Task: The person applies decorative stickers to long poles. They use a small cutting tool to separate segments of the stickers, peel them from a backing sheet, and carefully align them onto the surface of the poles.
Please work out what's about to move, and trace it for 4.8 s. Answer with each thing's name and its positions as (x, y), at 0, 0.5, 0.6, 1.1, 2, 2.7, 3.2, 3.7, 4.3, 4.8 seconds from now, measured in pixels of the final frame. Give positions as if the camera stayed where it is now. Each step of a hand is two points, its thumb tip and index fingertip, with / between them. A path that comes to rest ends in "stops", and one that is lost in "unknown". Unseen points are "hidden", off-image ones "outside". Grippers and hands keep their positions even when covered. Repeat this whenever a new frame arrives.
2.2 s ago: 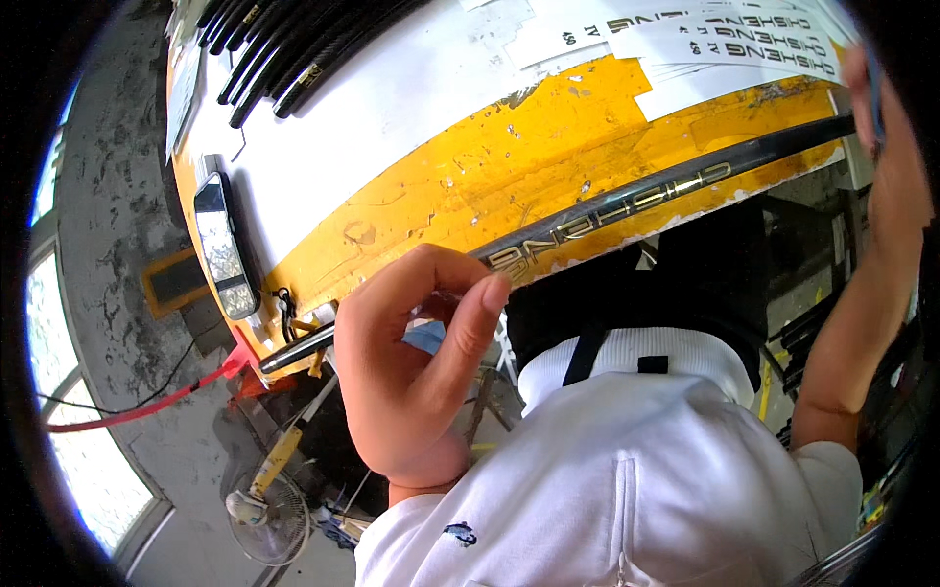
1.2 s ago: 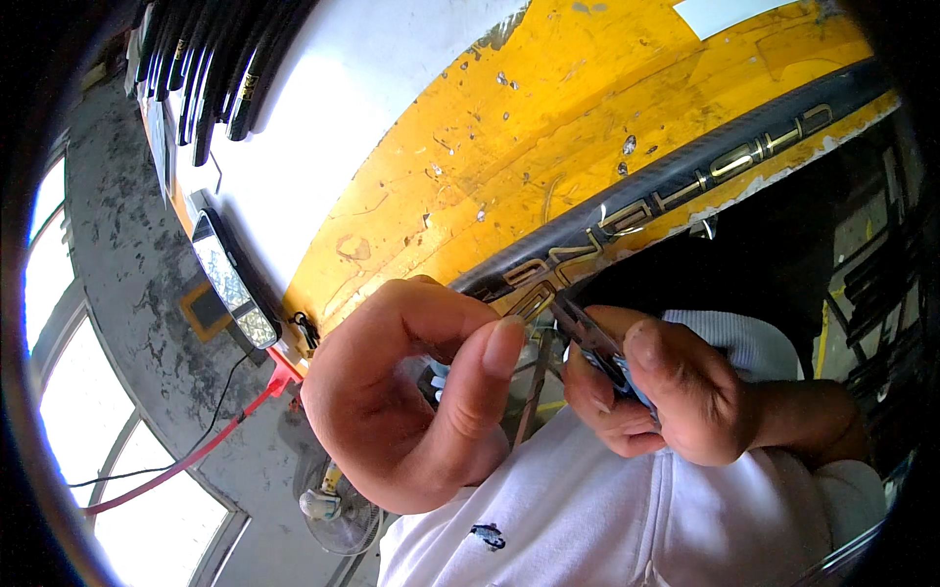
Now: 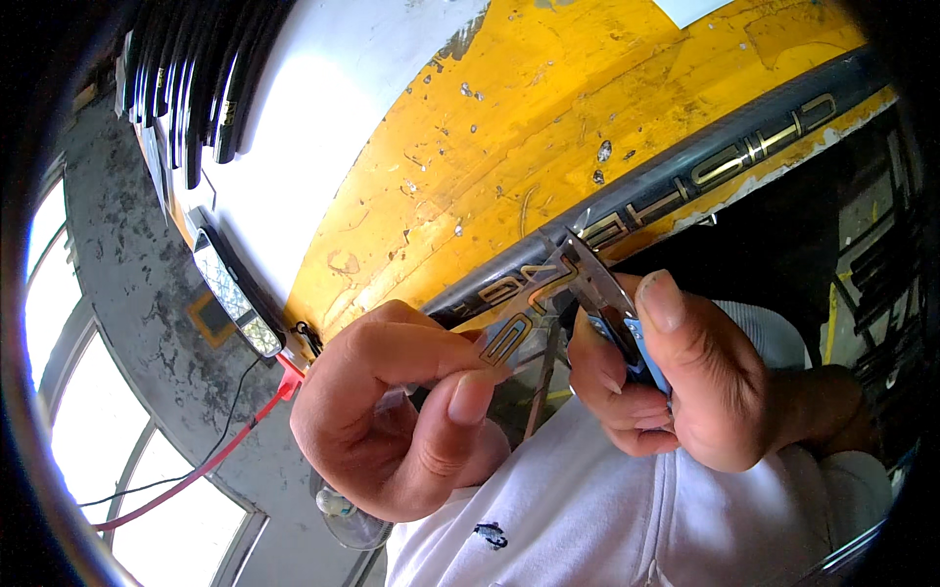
blue thread snips: (617, 314) (606, 312) (605, 312) (600, 307) (659, 345) (763, 273) (732, 257) hidden hidden hidden
short clear sticker with gold letters: (508, 339) (504, 341) (503, 345) (499, 346) (388, 422) (353, 405) (341, 396) (296, 426) (544, 501) (589, 486)
left hand: (475, 383)/(457, 361) (460, 396)/(450, 364) (454, 396)/(447, 363) (460, 393)/(453, 366) (294, 425)/(352, 416) (277, 418)/(336, 396) (279, 413)/(331, 398) (266, 443)/(314, 431) (505, 515)/(512, 474) (556, 499)/(551, 486)
right hand: (669, 248)/(621, 390) (660, 251)/(615, 387) (659, 248)/(618, 388) (654, 243)/(620, 392) (658, 295)/(609, 201) (738, 235)/(723, 96) (750, 224)/(717, 107) unknown

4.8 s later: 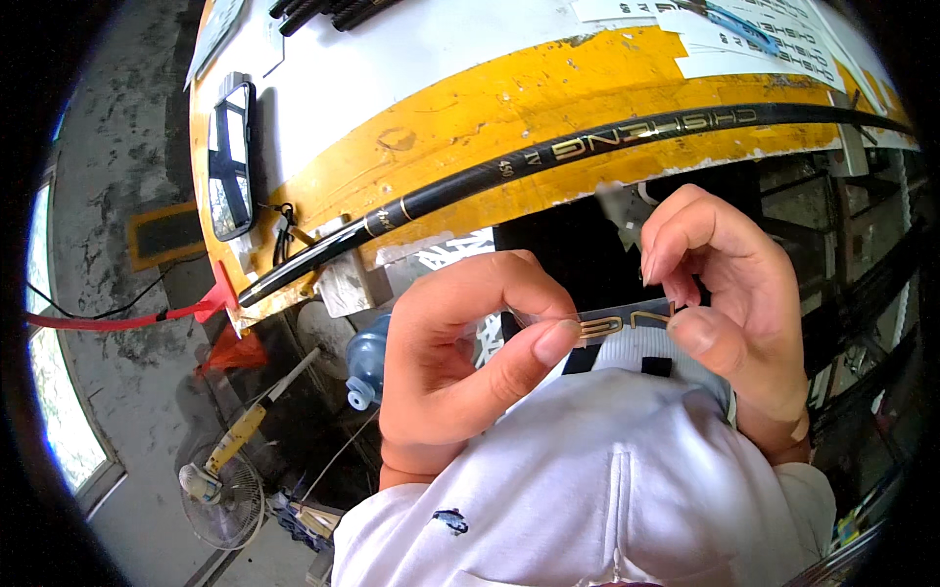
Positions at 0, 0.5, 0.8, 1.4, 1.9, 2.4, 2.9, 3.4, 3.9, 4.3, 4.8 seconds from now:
short clear sticker with gold letters: (605, 323) (634, 264) (642, 256) (636, 267) (619, 247) (571, 173) (566, 167) stops
left hand: (570, 342)/(560, 339) (621, 280)/(585, 271) (639, 272)/(593, 256) (605, 246)/(551, 275) (567, 235)/(513, 268) (510, 179)/(490, 211) stops
right hand: (681, 325)/(665, 278) (692, 284)/(711, 264) (715, 283)/(727, 253) (713, 293)/(720, 254) (705, 257)/(711, 226) (644, 174)/(640, 155) (638, 173)/(633, 154) stops

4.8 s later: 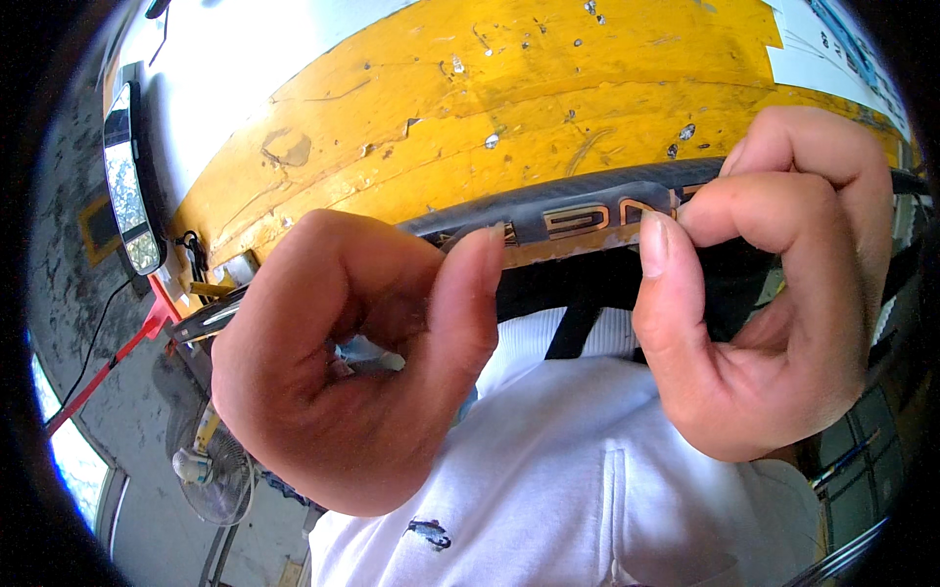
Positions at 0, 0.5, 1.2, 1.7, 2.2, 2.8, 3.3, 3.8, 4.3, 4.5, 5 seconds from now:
short clear sticker with gold letters: (576, 220) (576, 225) (575, 219) (583, 210) (535, 215) (561, 213) (568, 218) (565, 208) (572, 214) (577, 206) (553, 208)
left hand: (468, 233)/(432, 302) (455, 251)/(415, 301) (454, 245)/(415, 302) (436, 238)/(411, 296) (441, 240)/(410, 299) (397, 248)/(366, 301) (408, 263)/(378, 287) (420, 254)/(378, 292) (423, 251)/(386, 293) (424, 241)/(393, 279) (318, 247)/(303, 230)
right hand: (690, 233)/(702, 224) (695, 231)/(702, 228) (692, 232)/(699, 223) (621, 299)/(565, 256) (643, 278)/(575, 198) (744, 226)/(776, 123) (749, 217)/(771, 125) (746, 211)/(768, 116) (740, 217)/(760, 127) (655, 246)/(623, 160) (630, 263)/(592, 163)

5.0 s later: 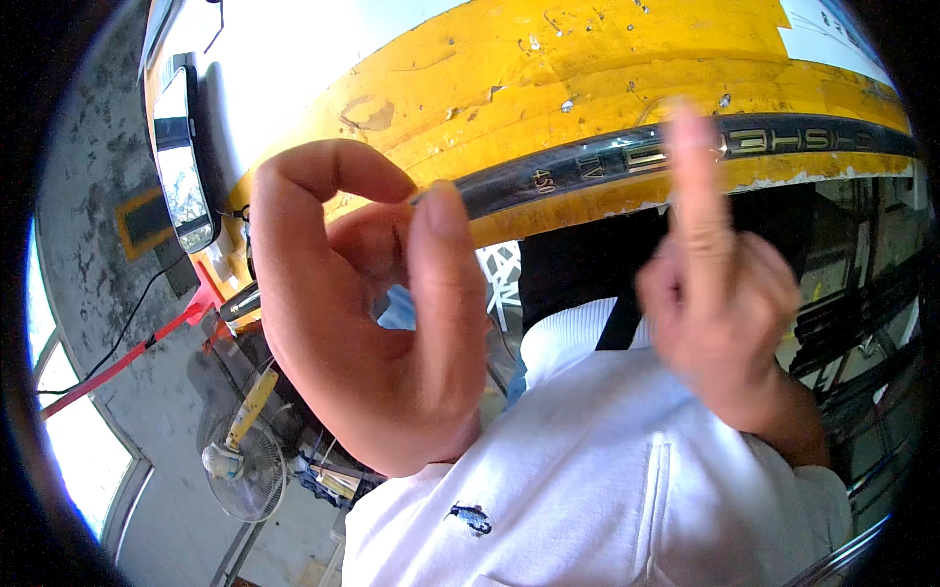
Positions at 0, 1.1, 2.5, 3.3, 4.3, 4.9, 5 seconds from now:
black pole with gold lettering: (817, 136) (901, 299) (912, 274) (896, 248) (868, 386) (912, 325) hidden
left hand: (422, 171)/(402, 162) (624, 398)/(617, 356) (657, 451)/(667, 438) (644, 430)/(648, 415) (601, 421)/(599, 409) (680, 423)/(679, 405) (784, 407)/(799, 379)

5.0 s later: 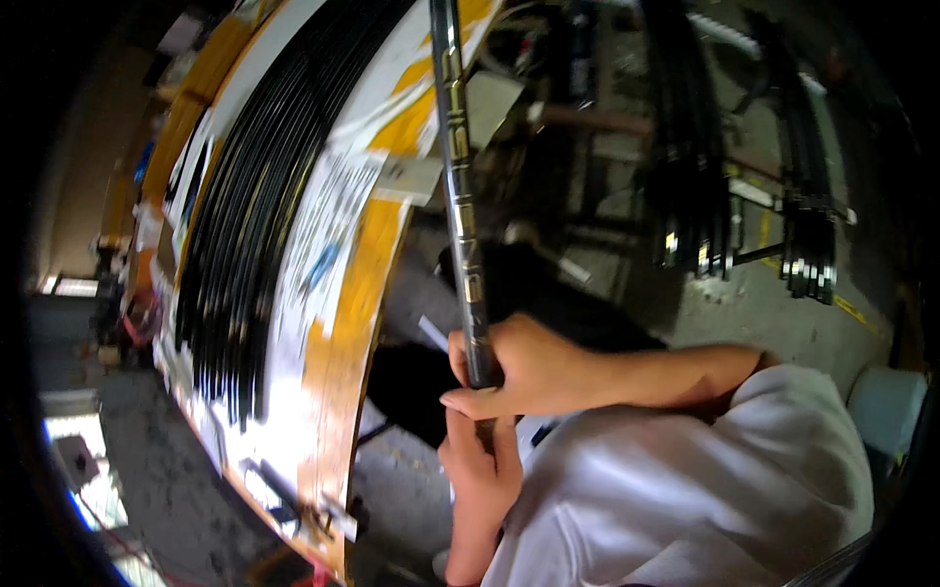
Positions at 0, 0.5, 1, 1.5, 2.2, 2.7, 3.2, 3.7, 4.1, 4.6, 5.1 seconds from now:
black pole with gold lettering: (458, 142) (710, 140) (692, 119) hidden hidden hidden hidden hidden hidden hidden hidden
black pole with gold lettering: hidden hidden hidden (265, 256) (272, 266) (357, 348) (348, 364) (331, 375) stops
long sticker strip with gold letters: hidden hidden hidden hidden hidden hidden hidden (336, 227) (353, 414) (359, 473) (377, 484)
left hand: (504, 407)/(485, 389) (501, 383)/(487, 358) (504, 371)/(492, 348) (287, 359)/(279, 353) (271, 348)/(247, 352) (333, 489)/(308, 477) (335, 497)/(313, 488) (367, 480)/(354, 472) (390, 466)/(352, 368) (334, 436)/(321, 375) (353, 421)/(335, 371)
right hand: (453, 393)/(476, 372) (696, 157)/(714, 134) (699, 132)/(710, 122) (561, 102)/(554, 96) (367, 89)/(327, 79) (398, 205)/(370, 200) (370, 185)/(360, 173) (342, 173)/(344, 162) (354, 346)/(345, 329) (382, 392)/(334, 379) (399, 371)/(348, 381)

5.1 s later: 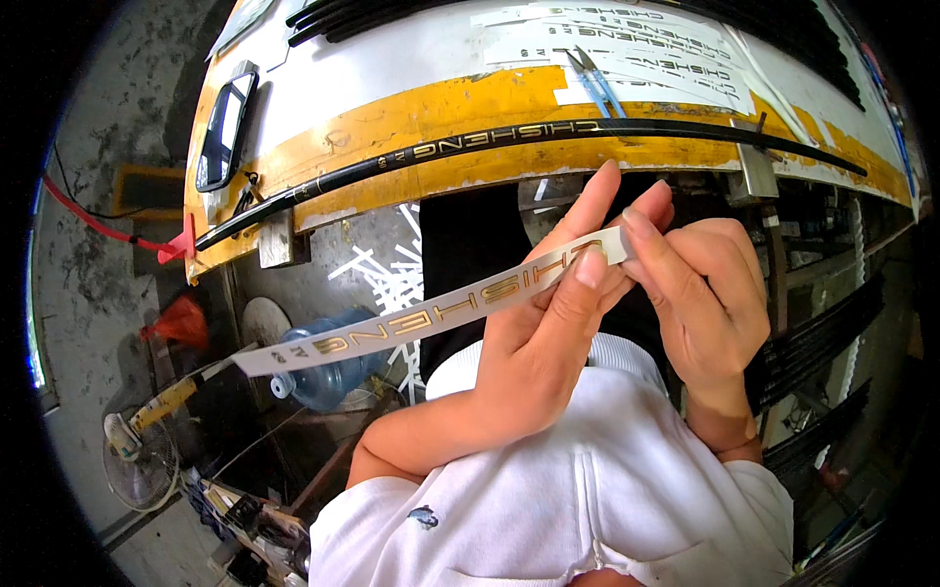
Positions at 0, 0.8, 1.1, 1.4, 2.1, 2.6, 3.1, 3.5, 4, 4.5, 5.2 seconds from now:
long sticker strip with gold letters: (458, 308) (488, 252) (476, 256) (428, 312) (514, 339) (520, 203) (512, 146) stops
left hand: (595, 253)/(607, 168) (545, 233)/(552, 234) (472, 238)/(466, 224) (309, 308)/(293, 292) (530, 386)/(545, 294) (521, 202)/(474, 224) (492, 148)/(472, 167) (485, 155)/(470, 169) (482, 155)/(470, 170) (482, 158)/(470, 169) (494, 151)/(473, 165)
right hand: (639, 258)/(638, 214) (627, 251)/(624, 246) (644, 251)/(631, 263) (654, 242)/(649, 259) (573, 317)/(580, 300) (671, 168)/(687, 157) (637, 152)/(645, 120) (622, 154)/(632, 118) (620, 150)/(632, 118) (619, 149)/(628, 115) (628, 154)/(634, 116)

